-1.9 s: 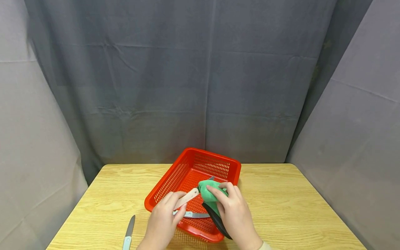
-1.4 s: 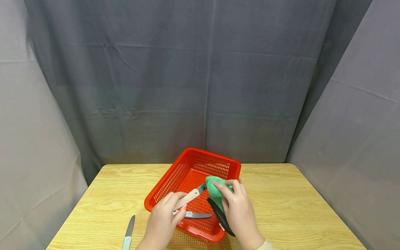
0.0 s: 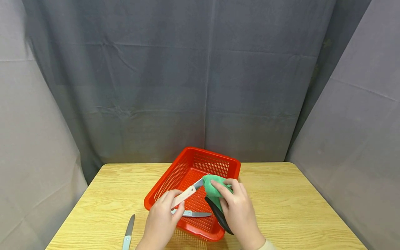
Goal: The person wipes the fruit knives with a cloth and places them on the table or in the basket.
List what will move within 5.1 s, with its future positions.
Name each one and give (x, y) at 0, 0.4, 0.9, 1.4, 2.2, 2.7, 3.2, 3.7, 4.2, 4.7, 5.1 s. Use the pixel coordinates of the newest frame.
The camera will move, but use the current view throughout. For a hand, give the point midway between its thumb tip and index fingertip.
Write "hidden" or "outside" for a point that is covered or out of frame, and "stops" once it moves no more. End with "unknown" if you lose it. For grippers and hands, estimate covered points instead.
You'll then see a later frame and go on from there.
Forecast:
green cloth with black edge: (216, 196) (211, 199) (211, 199) (217, 196) (223, 192) (215, 195) (211, 199) (213, 198) (218, 196) (223, 194) (225, 191)
right hand: (222, 187) (217, 191) (217, 192) (223, 187) (230, 183) (222, 187) (218, 191) (218, 190) (224, 186) (228, 184) (231, 182)

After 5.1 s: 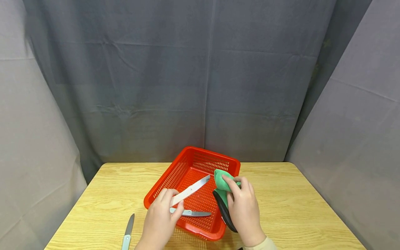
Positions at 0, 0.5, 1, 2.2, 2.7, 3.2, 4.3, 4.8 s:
green cloth with black edge: (224, 191) (223, 191) (222, 191) (215, 196) (213, 198) (210, 201) (216, 197) (222, 194)
right hand: (231, 182) (230, 182) (229, 183) (221, 187) (219, 190) (214, 193) (222, 187) (227, 185)

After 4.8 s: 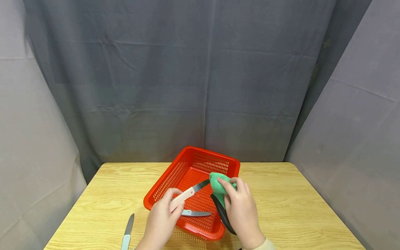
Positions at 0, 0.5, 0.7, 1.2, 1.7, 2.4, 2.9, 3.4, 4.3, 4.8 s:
green cloth with black edge: (221, 194) (215, 196) (213, 198) (210, 200) (214, 198) (222, 194) (218, 195) (212, 198) (212, 200) (216, 197)
right hand: (226, 185) (222, 187) (218, 189) (215, 192) (220, 189) (228, 185) (223, 187) (218, 190) (216, 192) (221, 188)

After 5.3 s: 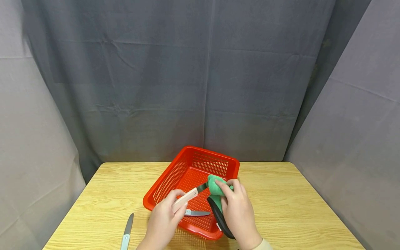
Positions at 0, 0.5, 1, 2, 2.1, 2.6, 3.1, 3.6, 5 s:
right hand: (225, 186) (228, 184) (220, 188) (221, 188) (223, 188) (226, 186) (229, 184) (229, 183) (232, 182)

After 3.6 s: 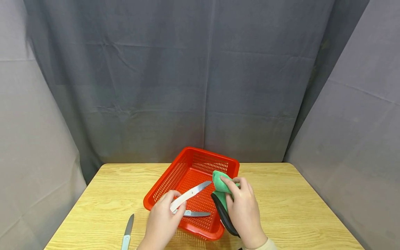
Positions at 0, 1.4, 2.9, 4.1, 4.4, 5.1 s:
pale pink-handled fruit knife: (190, 194) (191, 194) (191, 200) (186, 203) stops
left hand: (190, 198) (191, 196) (193, 199) (188, 188) (182, 185) (163, 188)

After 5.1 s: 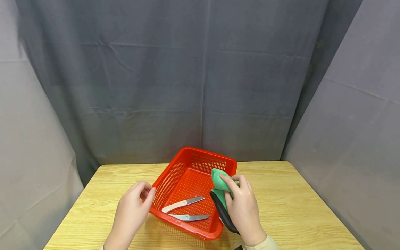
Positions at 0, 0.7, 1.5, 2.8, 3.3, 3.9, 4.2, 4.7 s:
light blue-handled fruit knife: (126, 233) (126, 233) (126, 233) hidden hidden (122, 216) (123, 208) (134, 194)
left hand: (161, 189) (147, 206) (136, 230) unknown

